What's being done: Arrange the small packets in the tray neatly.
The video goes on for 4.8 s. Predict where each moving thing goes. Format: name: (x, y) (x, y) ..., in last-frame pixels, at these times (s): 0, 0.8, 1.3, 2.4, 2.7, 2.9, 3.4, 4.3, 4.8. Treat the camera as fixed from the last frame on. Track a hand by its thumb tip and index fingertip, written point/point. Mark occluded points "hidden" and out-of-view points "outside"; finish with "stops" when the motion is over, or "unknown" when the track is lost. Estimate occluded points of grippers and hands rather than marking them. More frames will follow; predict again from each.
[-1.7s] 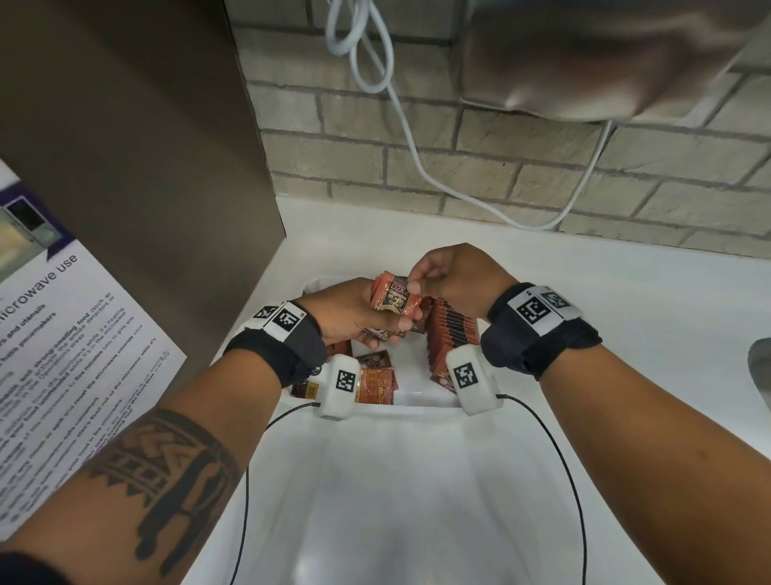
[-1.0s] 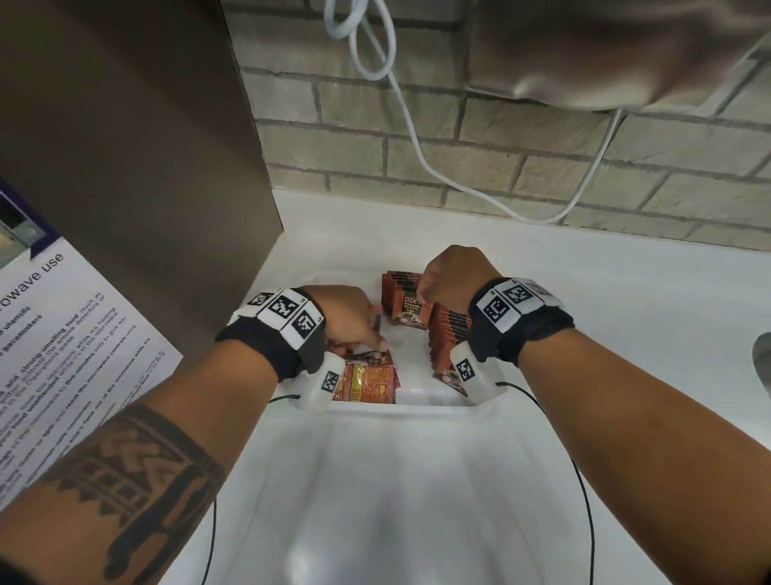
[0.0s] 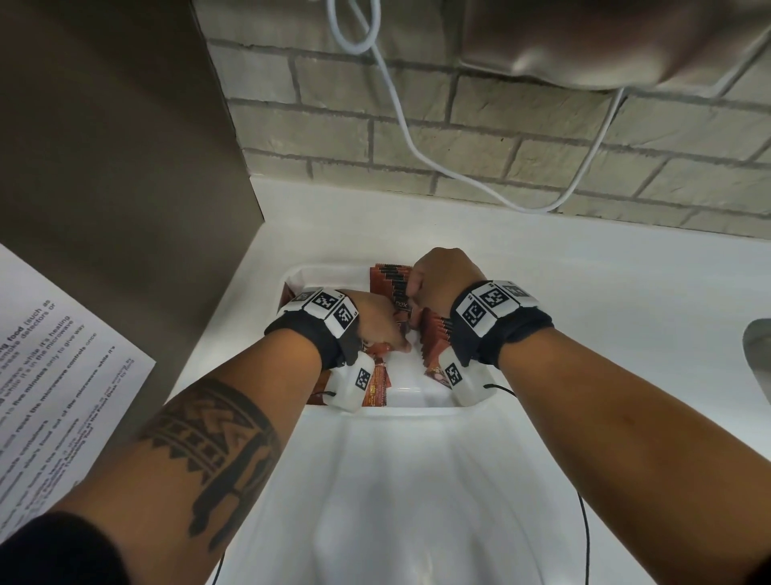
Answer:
red-and-black coffee packet: hidden (397, 288) (406, 309) (402, 312) (407, 313) hidden hidden hidden hidden
red-and-black coffee packet: hidden hidden hidden hidden (390, 315) (392, 295) (401, 280) (406, 314) (405, 316)
left hand: (411, 344)/(386, 336) (410, 326)/(419, 296) (401, 345)/(365, 351) (411, 349)/(392, 344) (390, 341)/(402, 339) (404, 326)/(424, 316) (415, 314)/(414, 311) (397, 347)/(399, 344) (402, 345)/(401, 338)
right hand: (417, 297)/(418, 297) (407, 274)/(411, 272) (422, 281)/(417, 290) (417, 293)/(416, 301) (414, 288)/(411, 288) (407, 287)/(409, 288) (419, 259)/(416, 263) (415, 300)/(415, 308) (411, 304)/(412, 310)

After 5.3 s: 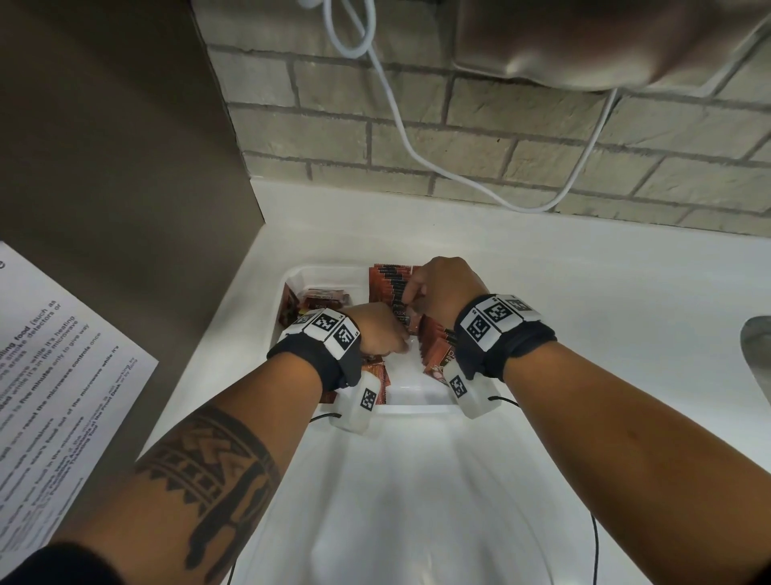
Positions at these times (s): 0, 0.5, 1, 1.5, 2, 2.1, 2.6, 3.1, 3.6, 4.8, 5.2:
bunch of orange coffee packets: (378, 381) (378, 381) (359, 384) (346, 385) (350, 388) (351, 387) (356, 381) (370, 365) (399, 358) (326, 296) (318, 298)
left hand: (404, 344)/(399, 341) (384, 328)/(384, 334) (341, 372)/(354, 355) (330, 377)/(347, 350) (342, 391)/(344, 366) (341, 392)/(344, 367) (335, 390)/(354, 351) (318, 367)/(340, 353) (341, 344)/(348, 337) (322, 288)/(333, 274) (316, 292)/(327, 281)
right hand: (413, 309)/(404, 307) (440, 275)/(424, 283) (367, 385)/(380, 372) (361, 389)/(384, 342) (361, 384)/(376, 362) (360, 384)/(376, 357) (353, 387)/(368, 359) (381, 366)/(381, 339) (397, 347)/(403, 326) (324, 378)/(341, 352) (320, 375)/(332, 367)

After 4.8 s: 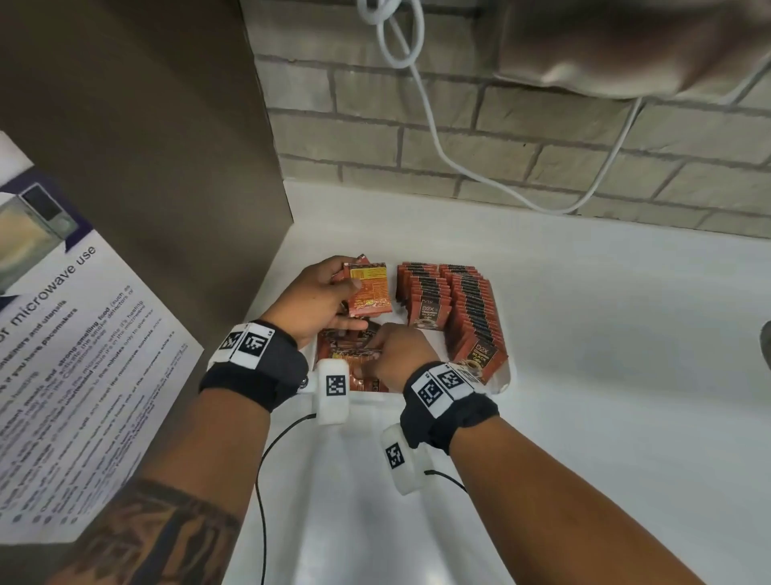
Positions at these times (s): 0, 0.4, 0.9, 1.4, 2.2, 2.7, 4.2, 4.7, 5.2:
bunch of orange coffee packets: (367, 288) (360, 291) (348, 290) (344, 297) (373, 300) (415, 289) (392, 261) (396, 262) (389, 259)
orange packet with yellow label: (361, 373) (353, 365) (359, 369) (350, 369) (426, 311) (424, 284) hidden hidden hidden
left hand: (360, 282)/(369, 270) (353, 285)/(362, 276) (340, 284)/(349, 273) (337, 291)/(347, 280) (372, 292)/(377, 287) (408, 259)/(433, 268) (419, 282)/(418, 262) (419, 283)/(415, 257) (411, 264)/(415, 247)
right hand: (359, 368)/(373, 345) (355, 365)/(366, 357) (366, 371)/(370, 332) (353, 368)/(351, 342) (434, 307)/(434, 301) (435, 285)/(434, 285) (429, 278)/(449, 269) (422, 289)/(434, 272) (435, 302)/(430, 280)

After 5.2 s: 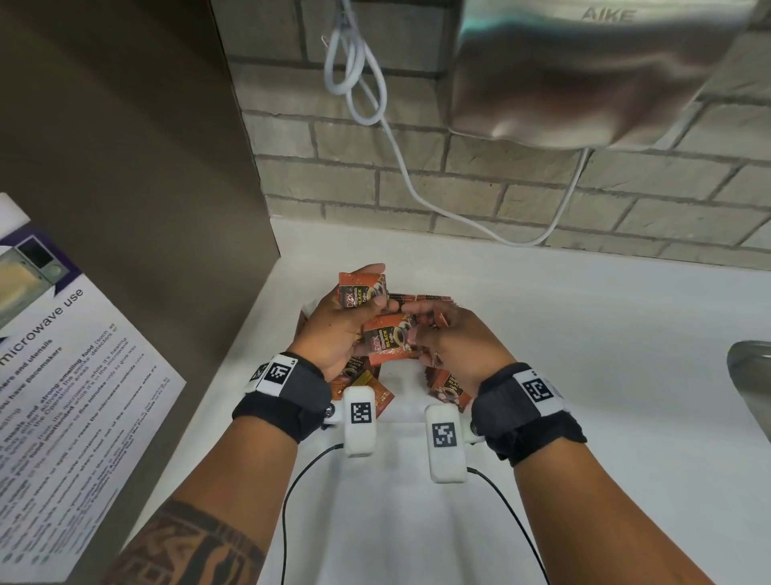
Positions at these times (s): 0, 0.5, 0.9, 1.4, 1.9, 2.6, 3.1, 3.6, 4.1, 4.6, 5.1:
bunch of orange coffee packets: (364, 293) (368, 300) (367, 304) (360, 314) (367, 316) (373, 318) (363, 312) (382, 310) (378, 312) (375, 317) (361, 299)
left hand: (384, 297)/(388, 281) (389, 313)/(388, 306) (388, 312)/(393, 319) (394, 335)/(395, 321) (394, 338)/(398, 320) (400, 333)/(407, 323) (391, 323)/(396, 308) (406, 336)/(398, 325) (406, 336)/(403, 317) (371, 288)/(390, 304) (380, 294)/(384, 294)
right hand: (407, 333)/(403, 312) (399, 337)/(411, 315) (402, 349)/(398, 312) (391, 325)/(400, 313) (392, 319)/(400, 305) (407, 286)/(403, 307) (401, 310)/(409, 296) (386, 363)/(384, 337) (386, 317)/(395, 307) (403, 296)/(404, 288) (382, 338)/(399, 293)

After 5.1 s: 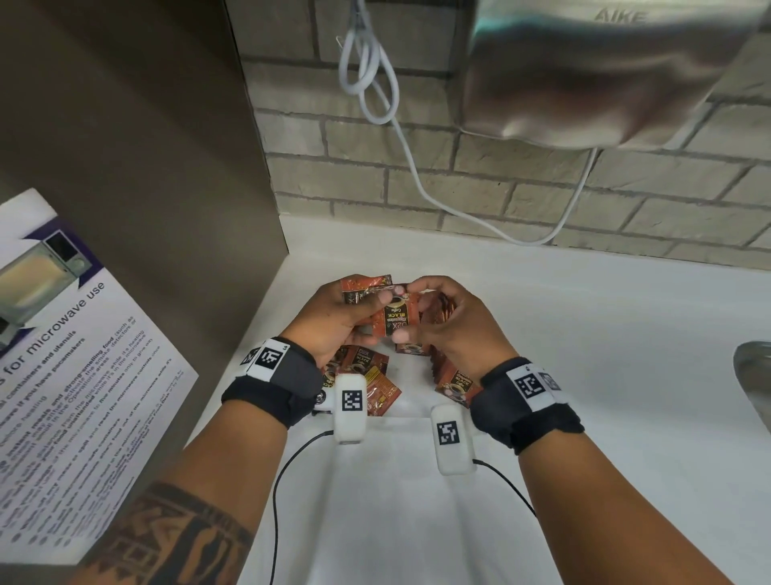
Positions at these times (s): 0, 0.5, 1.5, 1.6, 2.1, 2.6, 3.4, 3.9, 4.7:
bunch of orange coffee packets: (371, 296) (368, 290) (388, 314) (402, 310) (421, 335) (407, 336) (398, 316) (399, 325) (385, 317)
red-and-black coffee packet: hidden hidden hidden hidden hidden hidden hidden (394, 312) (421, 313)
left hand: (389, 290)/(393, 291) (397, 310)/(396, 299) (414, 337)/(406, 317) (419, 349)/(411, 319) (433, 363)/(450, 282) (414, 351)/(437, 299) (422, 300)/(435, 288) (427, 329)/(424, 310) (422, 339)/(413, 311)
right hand: (392, 333)/(409, 290) (412, 319)/(417, 290) (399, 312)/(416, 285) (388, 325)/(401, 295) (398, 320)/(391, 311) (397, 315)/(393, 319) (399, 314)/(392, 306) (409, 309)/(410, 299) (432, 294)/(430, 293)

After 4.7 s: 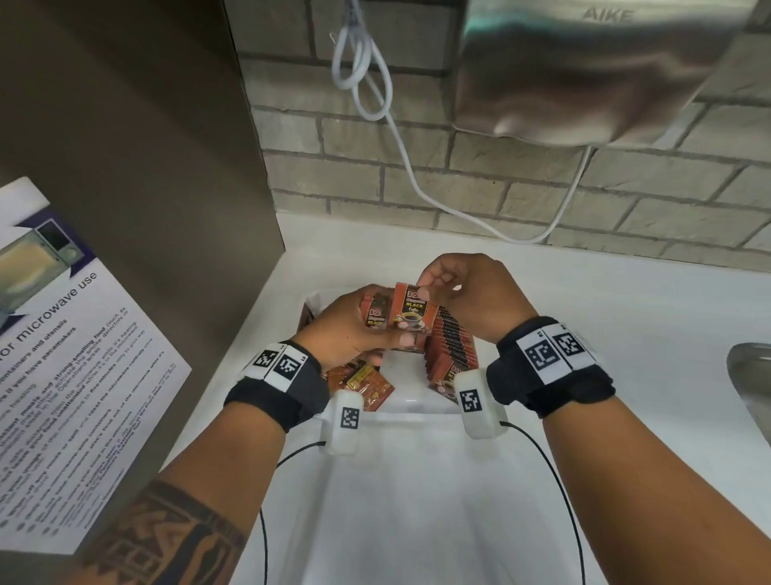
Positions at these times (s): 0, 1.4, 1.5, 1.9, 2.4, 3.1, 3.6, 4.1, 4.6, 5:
bunch of orange coffee packets: (377, 312) (387, 379) (388, 379) (387, 342) (374, 336) (385, 380) (387, 379) (397, 364) (393, 343) (383, 322)
red-and-black coffee packet: (413, 309) (410, 334) (410, 333) hidden hidden hidden hidden hidden hidden hidden
red-and-black coffee packet: hidden hidden hidden (388, 327) (399, 330) (408, 340) (409, 340) (414, 340) hidden hidden
left hand: (413, 335)/(405, 307) (417, 367)/(402, 370) (414, 369)/(403, 369) (414, 347)/(412, 344) (404, 363)/(411, 339) (417, 373)/(394, 377) (420, 374)/(400, 378) (406, 381)/(398, 379) (414, 363)/(419, 344) (416, 357)/(419, 335)
right hand: (424, 290)/(422, 288) (417, 327)/(409, 323) (421, 318)/(411, 318) (404, 331)/(406, 330) (416, 312)/(414, 316) (417, 326)/(418, 333) (424, 329)/(412, 334) (430, 323)/(419, 324) (411, 328)/(411, 323) (418, 311)/(415, 311)

